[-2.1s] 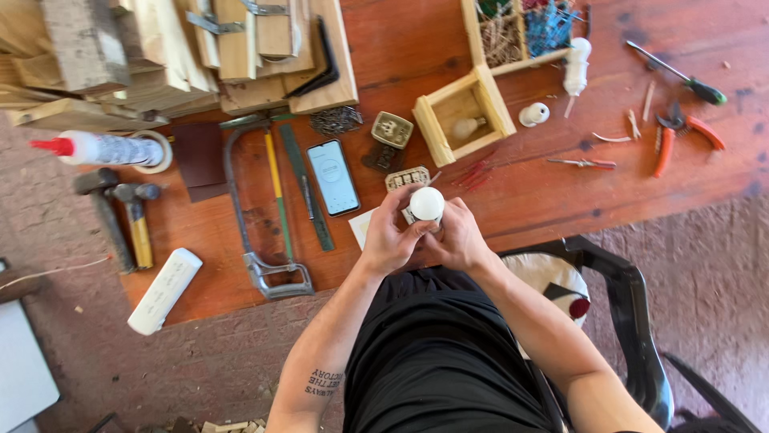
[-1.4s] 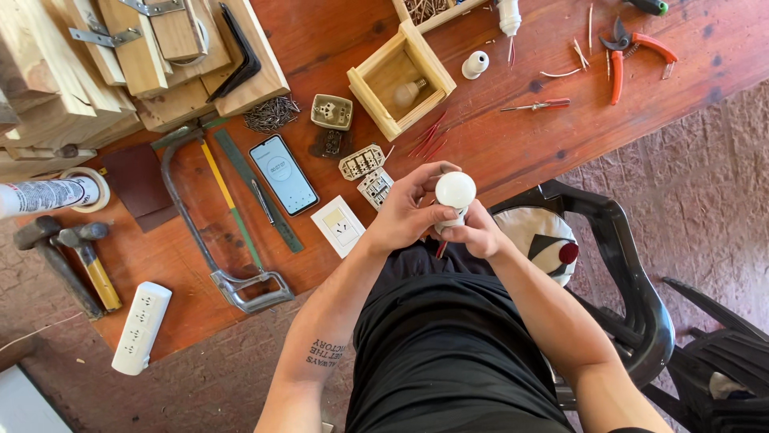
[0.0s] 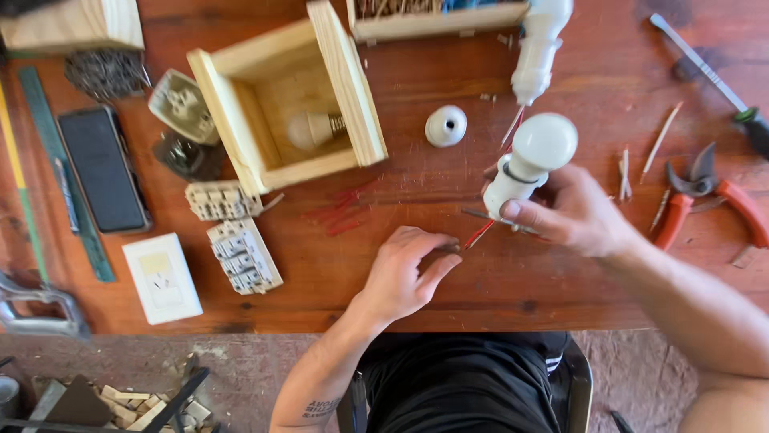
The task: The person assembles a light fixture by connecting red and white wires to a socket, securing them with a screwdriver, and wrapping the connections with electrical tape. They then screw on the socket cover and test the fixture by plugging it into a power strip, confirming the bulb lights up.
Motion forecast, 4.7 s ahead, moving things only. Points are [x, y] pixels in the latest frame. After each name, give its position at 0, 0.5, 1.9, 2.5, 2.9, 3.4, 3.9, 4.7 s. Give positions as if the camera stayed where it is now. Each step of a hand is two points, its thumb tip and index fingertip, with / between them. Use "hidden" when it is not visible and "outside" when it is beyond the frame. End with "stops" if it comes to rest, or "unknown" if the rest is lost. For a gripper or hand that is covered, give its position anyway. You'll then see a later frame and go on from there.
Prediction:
white light bulb in wired socket: [529, 166] [605, 36] [585, 54] stops
white lamp socket cap: [447, 125] [447, 125] [516, 120] [519, 198] [520, 202] [509, 197] [500, 192] [506, 179]
small red-handled screwdriver: [511, 224] [511, 224] [511, 224] [511, 224] [511, 224] [511, 224] [544, 184] [535, 159]
left hand: [458, 258]/[457, 245] [447, 257]/[447, 253] [450, 237]/[458, 233] [496, 213]/[504, 173] [502, 216]/[505, 185] [493, 209]/[499, 181] [478, 206]/[489, 175] [502, 193]/[497, 158]
right hand: [495, 211]/[492, 184] [589, 41]/[591, 56] [501, 146]/[517, 100] [549, 223]/[555, 187] [623, 228]/[627, 212] [610, 214]/[615, 200] [525, 195]/[528, 176] [530, 156]/[532, 137]

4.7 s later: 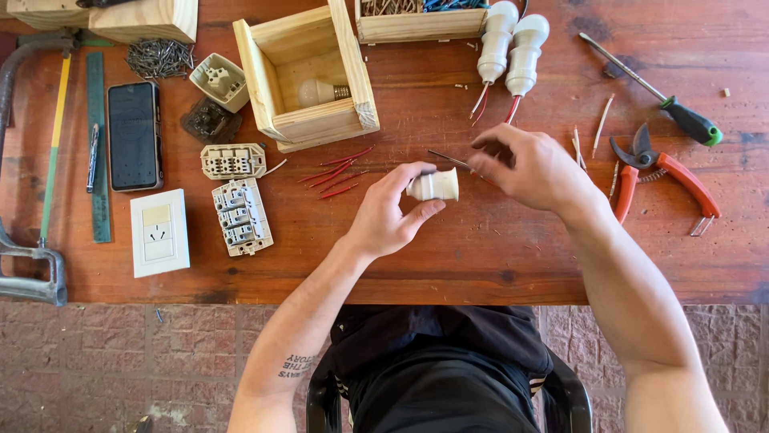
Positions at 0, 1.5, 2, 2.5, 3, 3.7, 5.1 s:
white lamp socket cap: [423, 186] [418, 166] [415, 164] [409, 150] [429, 158] [426, 156] [433, 162]
wide white socket ring: [447, 184] [443, 161] [452, 163] [462, 124] stops
narrow white socket ring: hidden hidden hidden [420, 151] [444, 162] [442, 160] [451, 164]
metal and black socket core: hidden hidden [429, 162] [429, 150] [453, 164] hidden hidden
small red-handled screwdriver: [463, 165] hidden hidden [471, 144] stops
left hand: [441, 204]/[433, 168] [413, 137]/[416, 180] [412, 151]/[419, 177] [420, 146]/[424, 149] [445, 169]/[437, 141] [440, 156]/[435, 150] [447, 172]/[439, 154]
right hand: [473, 164]/[478, 145] [435, 174]/[436, 144] [449, 175]/[446, 156] [456, 144]/[460, 112] [442, 187]/[443, 142] [442, 177]/[438, 146] [447, 182]/[448, 151]

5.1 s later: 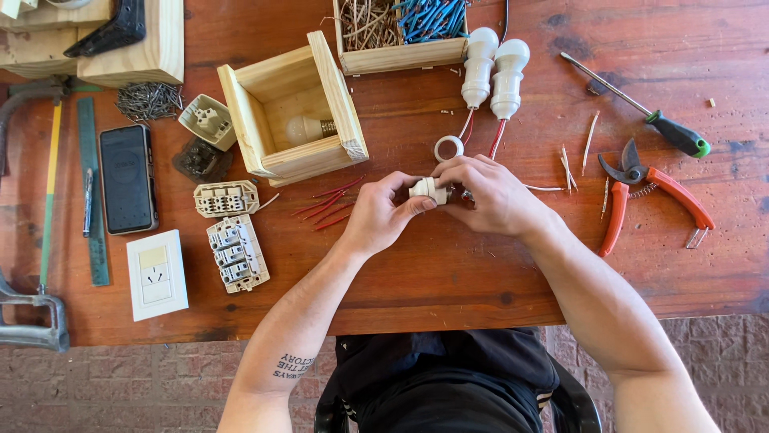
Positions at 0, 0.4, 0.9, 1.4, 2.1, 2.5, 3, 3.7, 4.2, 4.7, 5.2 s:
white lamp socket cap: [422, 190] [420, 188] [418, 187] [420, 188] [397, 173] [398, 173] [401, 162] [380, 149] stops
narrow white socket ring: [440, 191] [438, 190] [437, 189] [438, 189] [440, 223] [440, 223] [440, 223] [440, 223] [453, 195] [474, 164] [473, 165]
metal and black socket core: hidden hidden hidden hidden [418, 171] [458, 170] [447, 186] [433, 193] [412, 193] [427, 212] [428, 215]
left hand: [436, 199]/[428, 180] [434, 197]/[427, 182] [433, 192]/[424, 180] [433, 189]/[427, 181] [405, 176]/[405, 158] [413, 182]/[408, 159] [413, 174]/[398, 148] [433, 206]/[437, 184] [418, 204]/[417, 185] [429, 222]/[432, 202] [432, 225]/[432, 207]
right hand: [438, 207]/[436, 179] [436, 207]/[436, 176] [437, 206]/[438, 180] [438, 201]/[439, 180] [436, 242]/[454, 199] [462, 188]/[465, 159] [447, 199]/[449, 174] [440, 204]/[437, 180] [457, 214]/[448, 186] [472, 184]/[473, 151] [480, 183]/[485, 169]

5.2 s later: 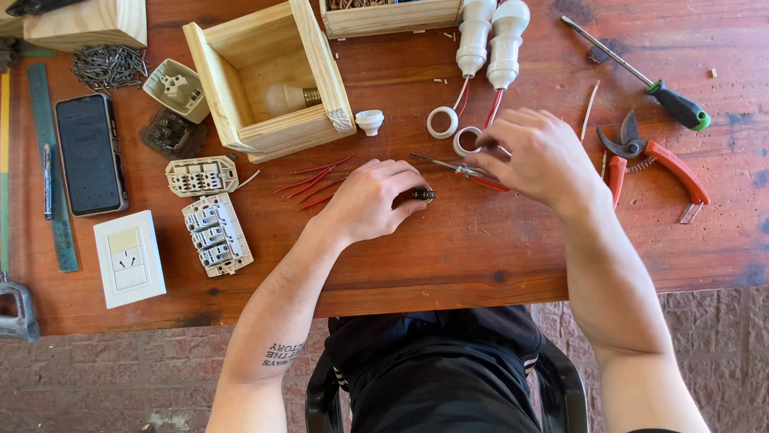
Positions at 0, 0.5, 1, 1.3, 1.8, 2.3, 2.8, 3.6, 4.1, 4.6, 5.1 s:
small red-handled screwdriver: [463, 170] [487, 168] [479, 166] [477, 170] [479, 176] [474, 172] [456, 172] [453, 172] [457, 173] [455, 169] [449, 179]
short red wire: hidden hidden hidden hidden hidden hidden hidden hidden hidden [331, 161] [445, 187]
left hand: [427, 204]/[426, 185] [428, 202]/[422, 190] [429, 200]/[421, 192] [429, 201]/[420, 194] [429, 200]/[422, 193] [409, 192]/[404, 189] [295, 174]/[300, 178] [287, 190]/[296, 198] [297, 193]/[303, 192] [317, 185]/[321, 181] [417, 210]/[425, 200]
right hand: [477, 159]/[483, 144] [525, 192]/[519, 167] [497, 190]/[493, 189] [490, 195]/[492, 192] [494, 204]/[494, 178] [485, 191]/[494, 169] [476, 180]/[482, 159] [474, 179]/[479, 159] [473, 178]/[478, 159] [473, 179]/[477, 158] [449, 195]/[448, 173]

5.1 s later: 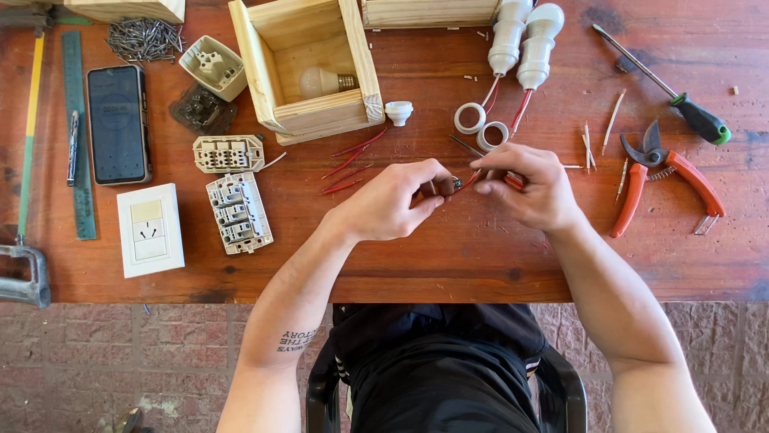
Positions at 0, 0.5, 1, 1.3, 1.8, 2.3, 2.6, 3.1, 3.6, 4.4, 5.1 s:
small red-handled screwdriver: [495, 167] [495, 167] [495, 167] [495, 167] [495, 167] [495, 167] [495, 167] [495, 167] [495, 167] [528, 194] [521, 193]
short red wire: [470, 180] [477, 173] [480, 164] [474, 169] [473, 169] [469, 173] stops
left hand: [442, 201]/[451, 191] [449, 190]/[460, 171] [454, 198]/[447, 164] [451, 200]/[448, 176] [450, 199]/[447, 179] [449, 199]/[448, 178] [449, 200]/[448, 178] [449, 198]/[450, 178] [449, 188]/[452, 184] stops
right hand: [474, 189]/[474, 167] [500, 159]/[494, 153] [462, 172]/[470, 166] [456, 176]/[462, 170] [457, 175]/[464, 168] [456, 179]/[462, 173] [451, 183]/[459, 177] [453, 180]/[461, 175] [452, 181]/[464, 177] [535, 208]/[536, 191] [515, 195]/[518, 189]

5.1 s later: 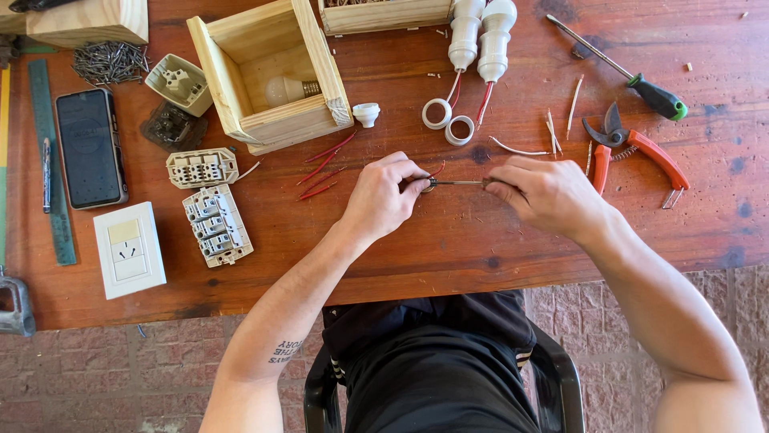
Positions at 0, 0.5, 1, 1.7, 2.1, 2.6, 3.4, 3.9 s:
small red-handled screwdriver: [484, 183] [488, 188] [481, 188] [485, 190] [484, 186] [482, 185] [466, 187] [461, 183]
short red wire: [439, 170] [439, 169] [440, 168] [438, 170] [435, 176] [427, 181] stops
right hand: [487, 186]/[490, 180] [491, 198]/[491, 178] [486, 191]/[488, 185] [488, 205]/[485, 181] [480, 192]/[488, 174] [484, 198]/[486, 185] [468, 189]/[468, 191] [480, 182]/[483, 187]

